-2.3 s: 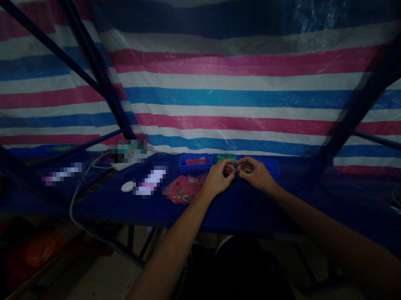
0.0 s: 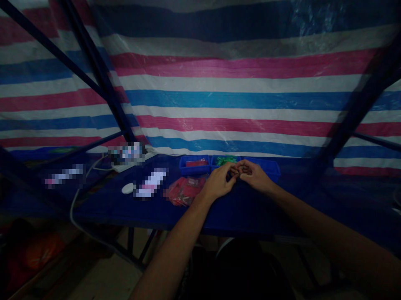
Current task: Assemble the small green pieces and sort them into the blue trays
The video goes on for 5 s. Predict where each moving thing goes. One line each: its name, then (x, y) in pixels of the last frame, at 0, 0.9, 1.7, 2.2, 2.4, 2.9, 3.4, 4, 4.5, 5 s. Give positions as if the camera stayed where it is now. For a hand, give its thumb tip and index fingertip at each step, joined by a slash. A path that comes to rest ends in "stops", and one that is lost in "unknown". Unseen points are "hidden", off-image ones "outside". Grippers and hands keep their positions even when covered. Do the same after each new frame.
small clear plastic bag: (238, 171) (235, 170) (233, 163) (247, 161) (256, 166) (255, 166) (254, 167) (254, 167) hidden hidden
small clear plastic bag: hidden hidden hidden hidden hidden hidden hidden (228, 180) (231, 172) (233, 171)
left hand: (237, 177)/(239, 171) (235, 174)/(235, 167) (232, 167)/(231, 161) (232, 172)/(233, 167) (230, 173)/(232, 172) (225, 170)/(224, 171) (220, 162)/(219, 168) (226, 166)/(226, 169) (231, 176)/(235, 168) (232, 173)/(234, 173)
right hand: (240, 177)/(237, 169) (239, 173)/(239, 169) (241, 167)/(239, 164) (247, 162)/(243, 158) (252, 162)/(251, 163) (248, 163)/(248, 168) (219, 207)/(207, 196) (234, 185)/(227, 185) (236, 174)/(234, 170) (237, 172)/(235, 169)

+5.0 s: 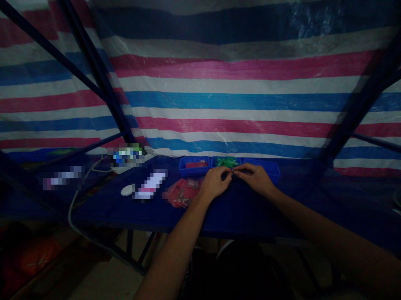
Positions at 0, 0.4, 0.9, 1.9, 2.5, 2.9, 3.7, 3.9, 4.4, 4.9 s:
small clear plastic bag: (232, 172) (233, 173) (233, 173) (235, 171) (233, 170) (234, 170) (235, 169) (231, 173) (233, 167) (249, 161)
left hand: (232, 175)/(233, 174) (232, 178)/(233, 177) (233, 177)/(235, 177) (235, 174)/(236, 177) (233, 171)/(232, 179) (233, 166)/(238, 170) (234, 171)/(233, 169) (228, 169)/(233, 168) (232, 174)/(230, 164) (227, 173)/(228, 166)
right hand: (236, 174)/(234, 171) (236, 176)/(233, 169) (236, 175)/(233, 167) (237, 171)/(236, 173) (238, 170)/(237, 169) (238, 171)/(235, 168) (239, 170)/(239, 160) (237, 174)/(234, 172) (239, 171)/(237, 165) (252, 160)/(250, 156)

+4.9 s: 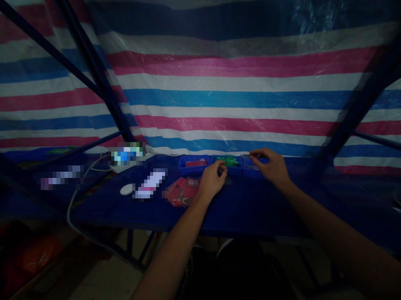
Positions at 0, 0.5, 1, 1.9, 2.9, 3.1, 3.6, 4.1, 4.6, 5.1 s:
small clear plastic bag: (249, 160) (257, 163) hidden hidden hidden hidden hidden hidden hidden hidden
small clear plastic bag: (227, 181) (226, 178) (231, 169) (233, 168) (230, 169) (231, 170) (230, 171) (233, 171) (252, 164) (252, 167)
pink plastic bag: (184, 188) (184, 188) (184, 188) (184, 188) (184, 188) (184, 188) (184, 188) (184, 188) (184, 188) (194, 185)
left hand: (227, 171)/(228, 165) (232, 184)/(229, 177) (231, 170)/(230, 165) (234, 171)/(231, 166) (233, 176)/(231, 165) (234, 175)/(230, 166) (231, 168)/(232, 167) (235, 175)/(228, 172) (223, 174)/(224, 175) (207, 190)/(198, 180)
right hand: (252, 158)/(250, 155) (253, 161)/(252, 160) (235, 176)/(234, 164) (237, 171)/(238, 165) (236, 173)/(234, 166) (236, 173)/(234, 167) (235, 175)/(233, 171) (239, 169)/(239, 166) (249, 163)/(252, 165) (243, 165)/(244, 169)

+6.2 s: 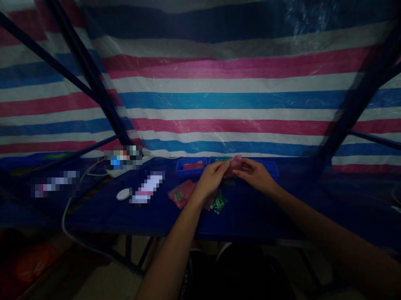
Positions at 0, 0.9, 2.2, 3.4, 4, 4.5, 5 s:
left hand: (228, 163)/(234, 165) (221, 165)/(218, 163) (230, 170)/(231, 162) (230, 171)/(221, 156) (231, 175)/(226, 160) (235, 178)/(230, 167) (233, 175)/(227, 166)
right hand: (235, 172)/(233, 162) (236, 169)/(237, 165) (233, 177)/(233, 174) (236, 173)/(235, 170) (238, 170)/(236, 166) (241, 165)/(239, 163) (243, 163)/(243, 164)

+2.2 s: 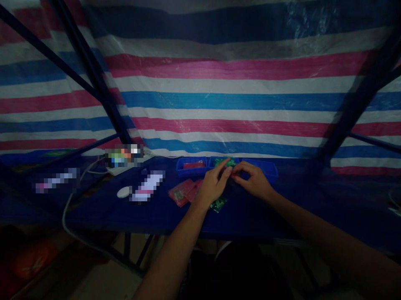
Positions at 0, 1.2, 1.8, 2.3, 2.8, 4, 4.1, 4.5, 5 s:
pink plastic bag: (229, 173) (226, 171) (234, 173) (236, 172) (236, 170) (198, 164) (198, 164) (197, 164) (193, 165)
left hand: (230, 170)/(231, 161) (230, 171)/(221, 156) (231, 174)/(226, 160) (235, 178)/(230, 167) (233, 175)/(227, 165) (194, 162)/(195, 160) (194, 163)/(194, 160) (206, 161)/(205, 161) (219, 170)/(221, 169)
right hand: (233, 177)/(233, 174) (236, 173)/(235, 170) (238, 170)/(236, 166) (241, 165)/(239, 163) (243, 163)/(243, 164) (239, 164)/(237, 170) (237, 166)/(235, 172) (222, 201)/(215, 195) (217, 201)/(210, 197)

